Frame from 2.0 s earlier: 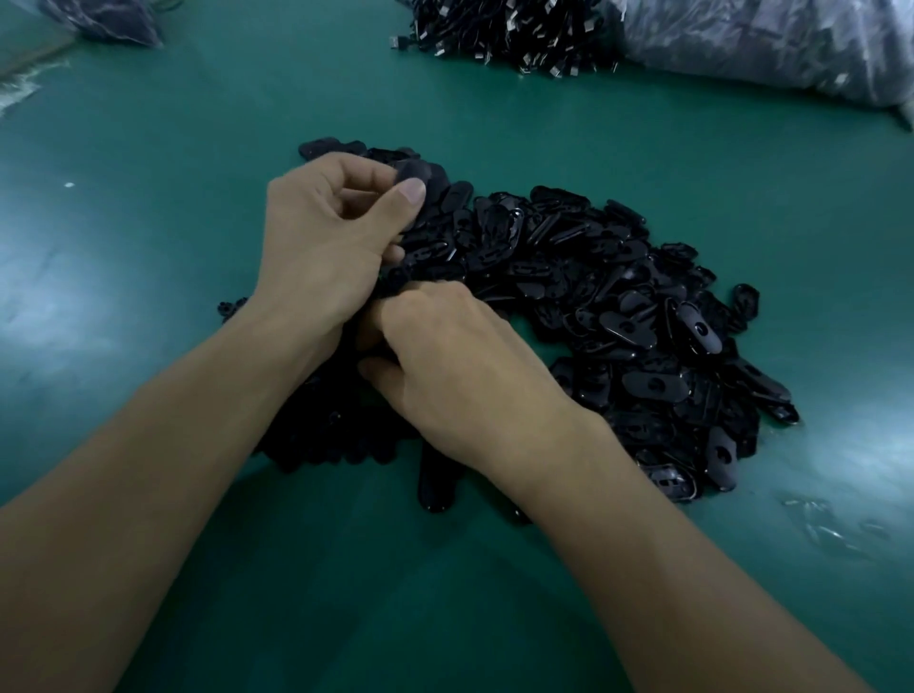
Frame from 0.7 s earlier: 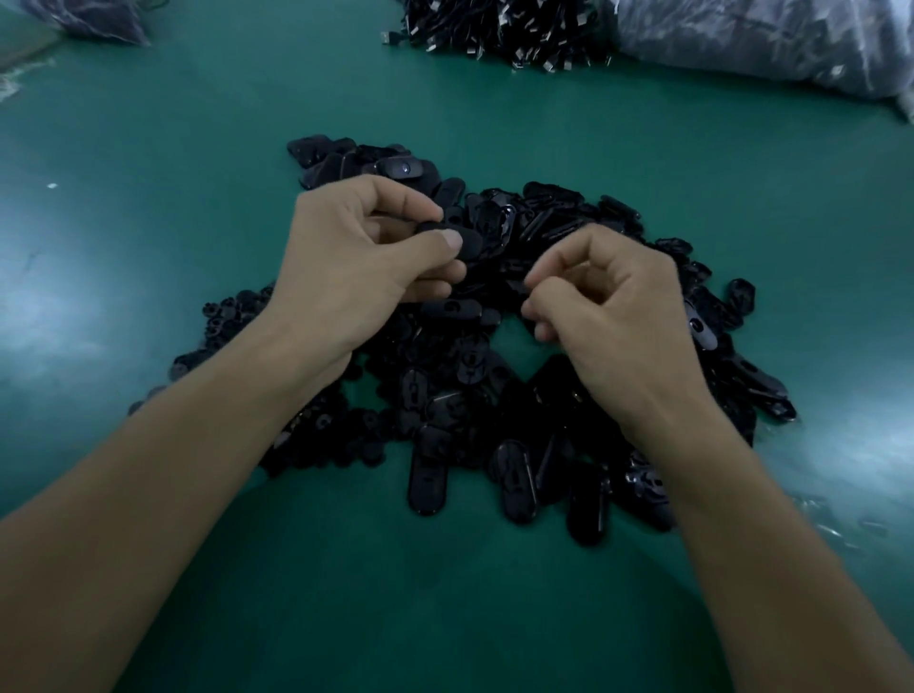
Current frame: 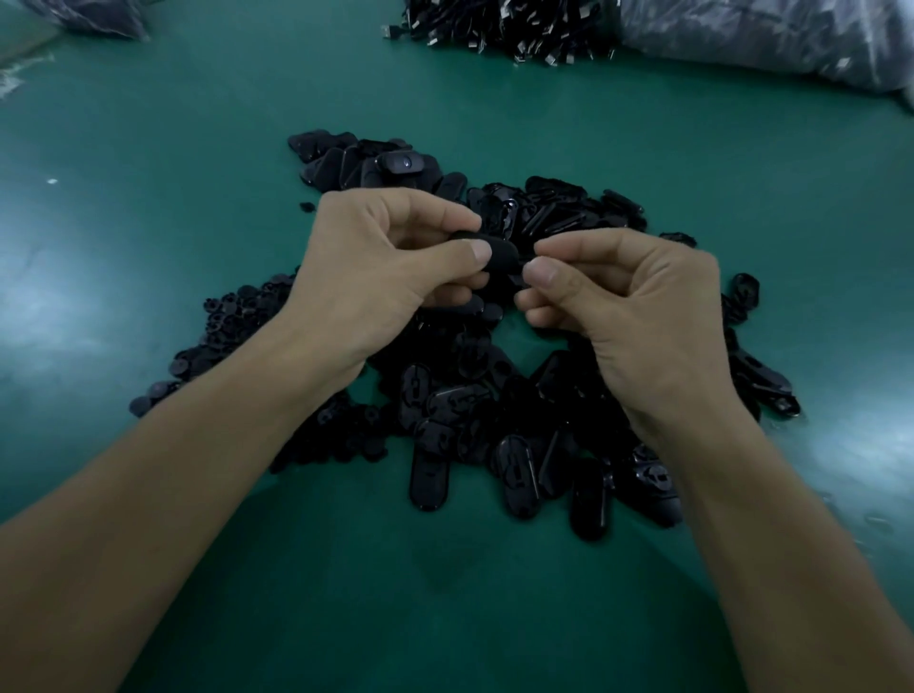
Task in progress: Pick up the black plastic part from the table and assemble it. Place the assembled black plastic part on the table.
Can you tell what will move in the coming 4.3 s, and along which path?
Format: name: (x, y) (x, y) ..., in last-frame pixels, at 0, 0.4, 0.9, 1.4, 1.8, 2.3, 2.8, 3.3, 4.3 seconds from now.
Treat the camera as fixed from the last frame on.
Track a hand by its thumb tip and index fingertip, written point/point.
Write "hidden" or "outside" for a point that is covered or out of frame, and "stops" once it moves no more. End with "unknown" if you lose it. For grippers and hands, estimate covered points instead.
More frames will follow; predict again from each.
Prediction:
black oval plastic shell: (484, 253) (485, 248) (504, 260) (518, 272) (515, 279) (504, 272) (509, 275) (508, 278) (470, 223)
left hand: (485, 253)/(479, 234) (487, 250)/(478, 230) (498, 280)/(500, 243) (514, 295)/(518, 254) (511, 296)/(525, 263) (500, 284)/(506, 260) (510, 289)/(511, 255) (511, 293)/(517, 264) (473, 225)/(462, 218)
right hand: (527, 267)/(536, 252) (531, 271)/(537, 256) (529, 261)/(525, 238) (525, 278)/(561, 260) (519, 284)/(559, 292) (512, 280)/(517, 254) (517, 286)/(523, 266) (514, 287)/(524, 273) (559, 270)/(546, 252)

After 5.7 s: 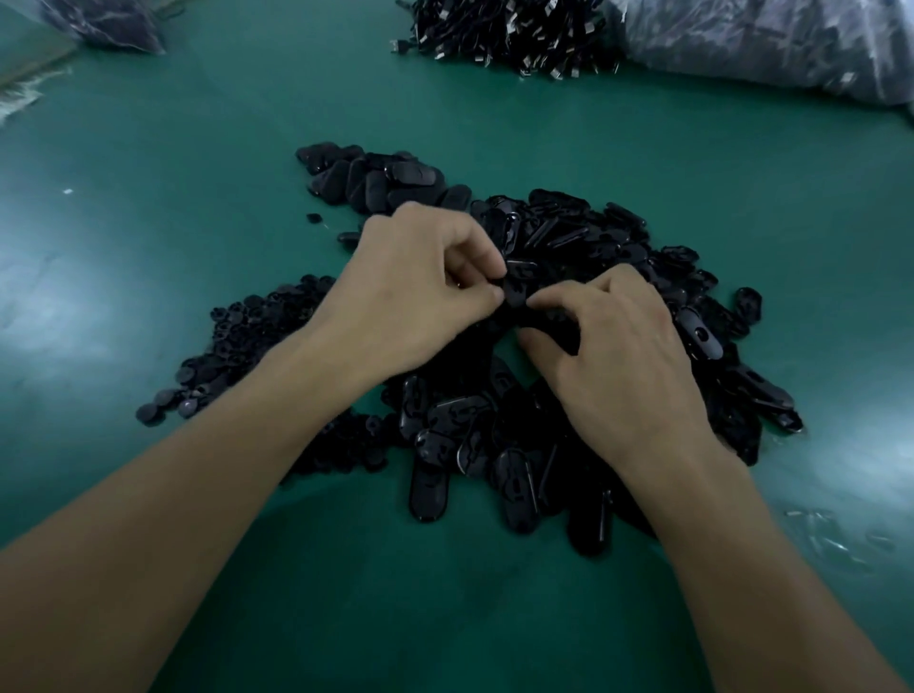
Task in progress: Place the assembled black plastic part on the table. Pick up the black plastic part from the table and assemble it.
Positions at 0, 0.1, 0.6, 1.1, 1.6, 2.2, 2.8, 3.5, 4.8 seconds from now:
black oval plastic shell: hidden (509, 296) (517, 282) (527, 263) (481, 217) (413, 184) (423, 195) (512, 273) (526, 279)
left hand: (502, 292)/(502, 279) (493, 306)/(496, 292) (532, 304)/(523, 266) (497, 262)/(496, 264) (458, 209)/(465, 212) (394, 175)/(405, 182) (411, 185)/(420, 191) (501, 259)/(504, 259) (522, 292)/(532, 263)
right hand: (521, 325)/(531, 288) (522, 325)/(528, 302) (532, 278)/(515, 272) (543, 274)/(546, 247) (513, 294)/(511, 255) (348, 358)/(359, 330) (432, 291)/(429, 292) (556, 264)/(560, 244) (536, 279)/(535, 268)

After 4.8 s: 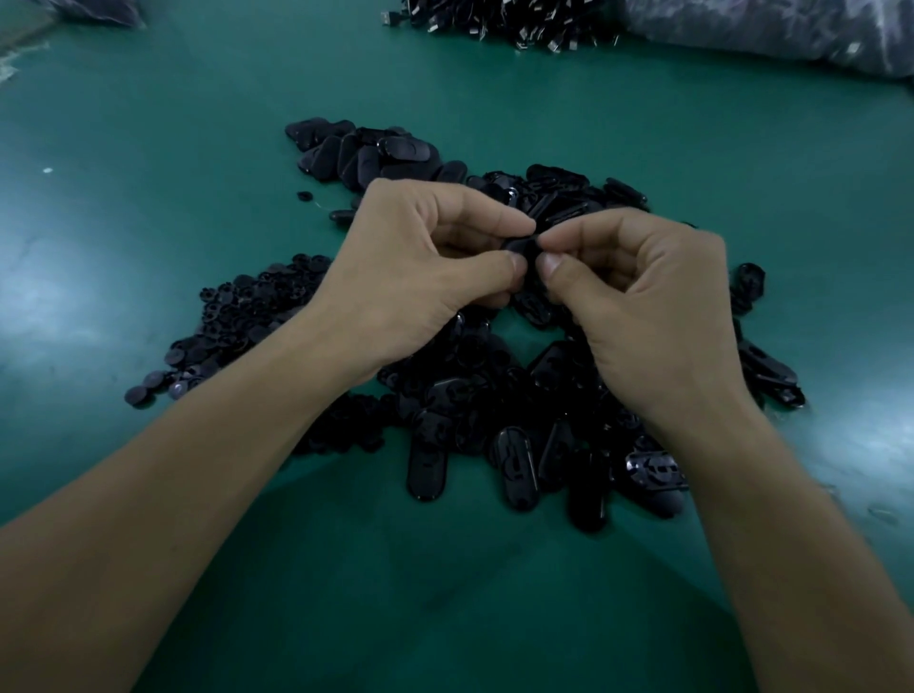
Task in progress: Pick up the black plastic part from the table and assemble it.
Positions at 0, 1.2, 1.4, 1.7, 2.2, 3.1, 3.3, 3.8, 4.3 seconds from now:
right hand: (535, 253)/(534, 240) (534, 261)/(529, 230) (533, 262)/(540, 246) (533, 271)/(543, 252) (535, 271)/(547, 261) (541, 249)/(547, 216) (534, 253)/(535, 214) (536, 258)/(542, 233) (534, 268)/(542, 255)

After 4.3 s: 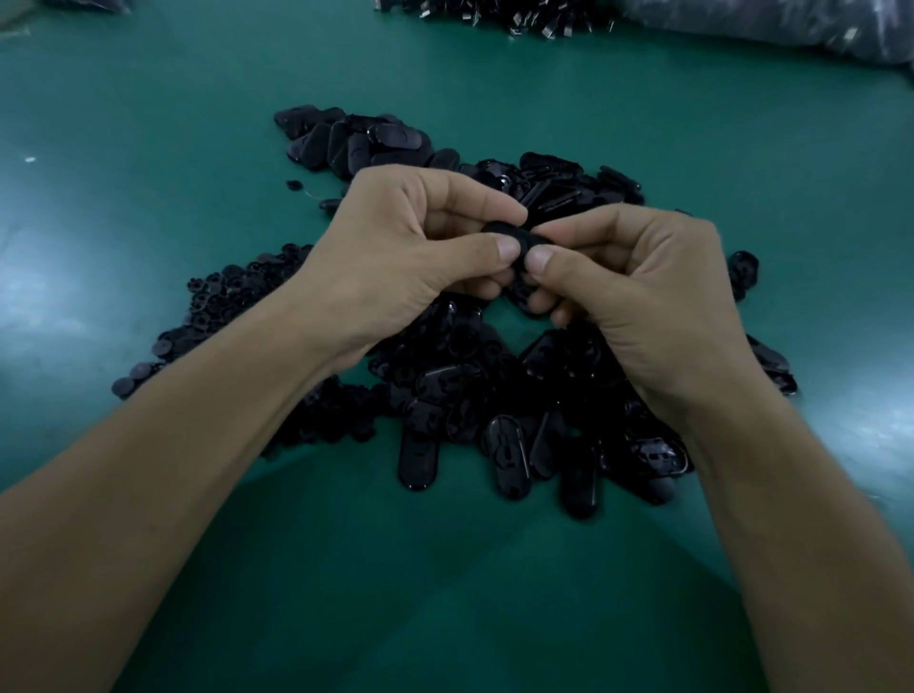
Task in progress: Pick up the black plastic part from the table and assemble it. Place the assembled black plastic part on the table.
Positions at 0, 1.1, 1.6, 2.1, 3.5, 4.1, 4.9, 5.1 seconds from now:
black oval plastic shell: (516, 242) (508, 251) (407, 142) (404, 142) (398, 151) stops
black oval plastic shell: hidden hidden hidden hidden (513, 248) (399, 163) (414, 177) (444, 197)
left hand: (512, 252)/(519, 226) (503, 254)/(500, 242) (393, 147)/(394, 134) (401, 147)/(388, 141) (510, 242)/(501, 255) (392, 136)/(377, 160) (405, 163)/(404, 152) (439, 192)/(433, 180)
right hand: (526, 256)/(534, 242) (526, 255)/(519, 229) (529, 276)/(550, 254) (537, 265)/(557, 262) (530, 222)/(551, 198) (351, 362)/(369, 345) (364, 268)/(380, 298) (476, 237)/(472, 250)

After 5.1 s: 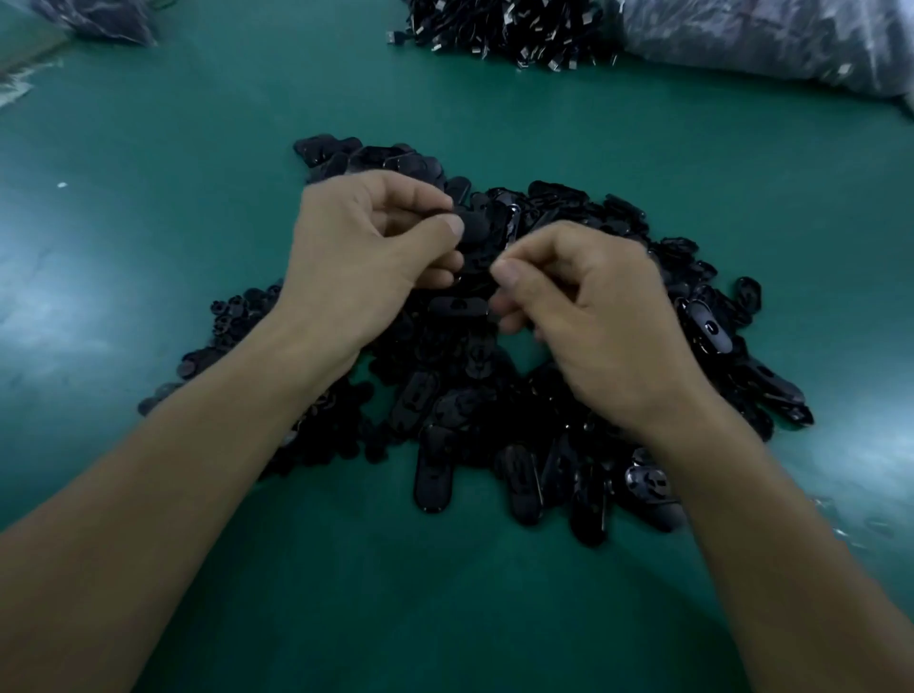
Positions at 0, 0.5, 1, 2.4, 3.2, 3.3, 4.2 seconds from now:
black oval plastic shell: (460, 227) (496, 254) (514, 271) (501, 281) (518, 278) (517, 280) (513, 286)
small round black button: hidden (541, 265) (522, 300) hidden hidden hidden hidden
left hand: (455, 223)/(450, 211) (491, 273)/(488, 240) (516, 296)/(508, 262) (495, 284)/(496, 257) (515, 290)/(522, 271) (514, 293)/(521, 272) (511, 290)/(515, 284)
right hand: (491, 267)/(487, 279) (537, 263)/(545, 254) (530, 274)/(556, 244) (520, 291)/(529, 293) (528, 285)/(539, 273) (527, 288)/(538, 277) (528, 287)/(533, 270)

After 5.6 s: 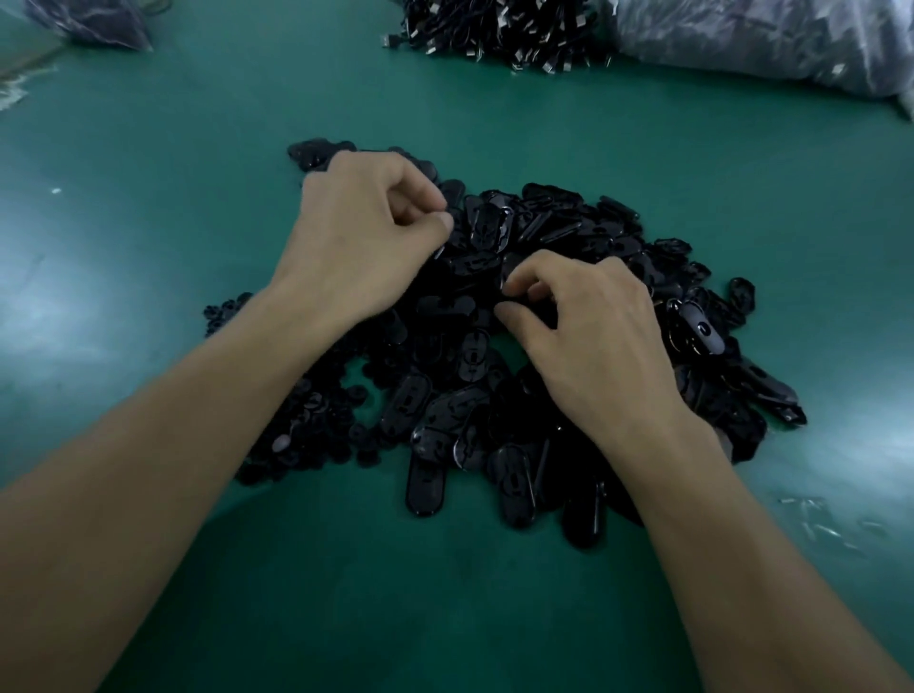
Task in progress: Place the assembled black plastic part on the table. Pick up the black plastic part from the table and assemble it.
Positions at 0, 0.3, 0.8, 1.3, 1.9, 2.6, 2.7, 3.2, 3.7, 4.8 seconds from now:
black oval plastic shell: hidden (516, 283) (519, 276) (502, 251) (412, 195) (469, 235) (475, 243) (508, 263) (517, 273) (500, 278)
small round black button: hidden hidden hidden hidden hidden (505, 256) (530, 258) (544, 259) hidden hidden
left hand: (447, 211)/(445, 211) (484, 269)/(483, 261) (484, 256)/(501, 263) (477, 250)/(487, 242) (401, 190)/(403, 189) (459, 233)/(456, 241) (475, 253)/(472, 252) (507, 279)/(509, 271) (497, 268)/(518, 273) (518, 291)/(522, 282)
right hand: (497, 299)/(505, 285) (532, 294)/(529, 244) (538, 270)/(552, 234) (528, 265)/(534, 244) (354, 362)/(369, 336) (505, 262)/(498, 246) (525, 266)/(529, 252) (536, 268)/(543, 256) (530, 275)/(535, 261) (516, 280)/(513, 262)

